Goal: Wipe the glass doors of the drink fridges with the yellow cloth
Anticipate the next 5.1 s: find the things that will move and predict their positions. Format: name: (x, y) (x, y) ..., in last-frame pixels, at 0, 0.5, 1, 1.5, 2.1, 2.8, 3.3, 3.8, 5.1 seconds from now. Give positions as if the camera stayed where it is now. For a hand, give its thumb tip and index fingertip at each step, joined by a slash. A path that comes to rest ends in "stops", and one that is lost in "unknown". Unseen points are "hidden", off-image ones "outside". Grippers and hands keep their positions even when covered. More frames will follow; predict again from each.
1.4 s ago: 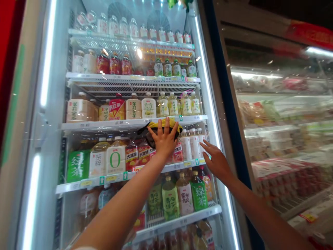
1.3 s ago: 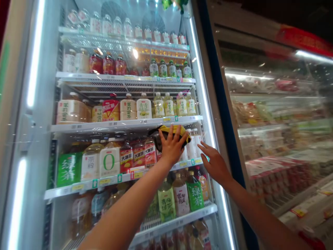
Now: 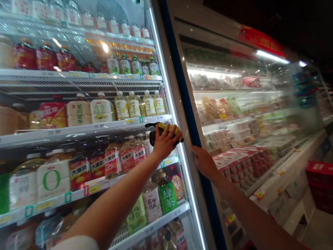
yellow and black cloth: (166, 133) (183, 145) (169, 142) (141, 144) (100, 177) (81, 177) (30, 182) outside outside
left hand: (176, 147)/(183, 136) (188, 157)/(197, 149) (176, 158)/(184, 149) (155, 161)/(160, 146) (122, 182)/(124, 164) (95, 193)/(101, 172) (58, 191)/(59, 170) (16, 206)/(12, 183) outside
right hand: (197, 156)/(188, 147) (210, 153)/(199, 148) (207, 161)/(197, 157) (184, 161)/(173, 155) (156, 170)/(146, 161) (125, 182)/(113, 174) (104, 191)/(88, 183) (77, 202)/(64, 194) (64, 211)/(52, 203)

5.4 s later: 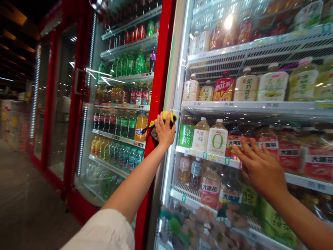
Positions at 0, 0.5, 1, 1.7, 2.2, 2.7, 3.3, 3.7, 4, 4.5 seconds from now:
yellow and black cloth: (163, 124) (175, 128) (187, 128) (227, 158) (296, 148) (317, 173) outside outside outside outside
left hand: (173, 126)/(169, 115) (185, 134)/(181, 122) (198, 137)/(194, 124) (240, 173)/(259, 163) (309, 156)/(286, 133) (266, 148)/(265, 144) (285, 187)/(303, 169) (299, 189)/(323, 170) (312, 187)/outside outside
right hand: (245, 161)/(233, 148) (242, 161)/(231, 147) (263, 168)/(246, 157) (327, 191)/(298, 168) outside/(330, 150) (283, 177)/(282, 160) outside outside outside outside

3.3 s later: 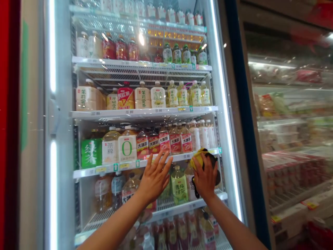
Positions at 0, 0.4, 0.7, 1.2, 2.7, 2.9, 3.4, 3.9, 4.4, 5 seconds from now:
yellow and black cloth: (205, 165) (213, 157) (201, 141) (217, 144) (241, 173) (236, 153) (225, 159) (207, 166) (191, 168) (150, 185)
left hand: (170, 176)/(174, 158) (176, 173)/(180, 156) (181, 167)/(184, 152) (191, 172)/(194, 156) (204, 184)/(209, 171) (203, 184)/(209, 171) (179, 187)/(186, 173) (151, 196)/(156, 179) (129, 207)/(129, 187) (117, 219)/(115, 196)
right hand: (195, 166)/(191, 153) (199, 158)/(198, 146) (189, 148)/(186, 139) (206, 148)/(203, 139) (230, 171)/(227, 161) (227, 154)/(236, 142) (217, 160)/(214, 149) (199, 169)/(200, 155) (180, 174)/(176, 164) (144, 195)/(134, 187)

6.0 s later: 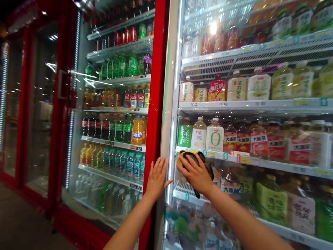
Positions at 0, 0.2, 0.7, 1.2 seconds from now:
yellow and black cloth: (194, 165) (199, 154) (186, 138) (180, 141)
left hand: (171, 177)/(168, 160) (166, 178)/(166, 161) (161, 176)/(162, 159) (159, 178)/(159, 161)
right hand: (186, 171)/(180, 164) (186, 163)/(180, 158) (176, 149)/(170, 145) (171, 150)/(164, 146)

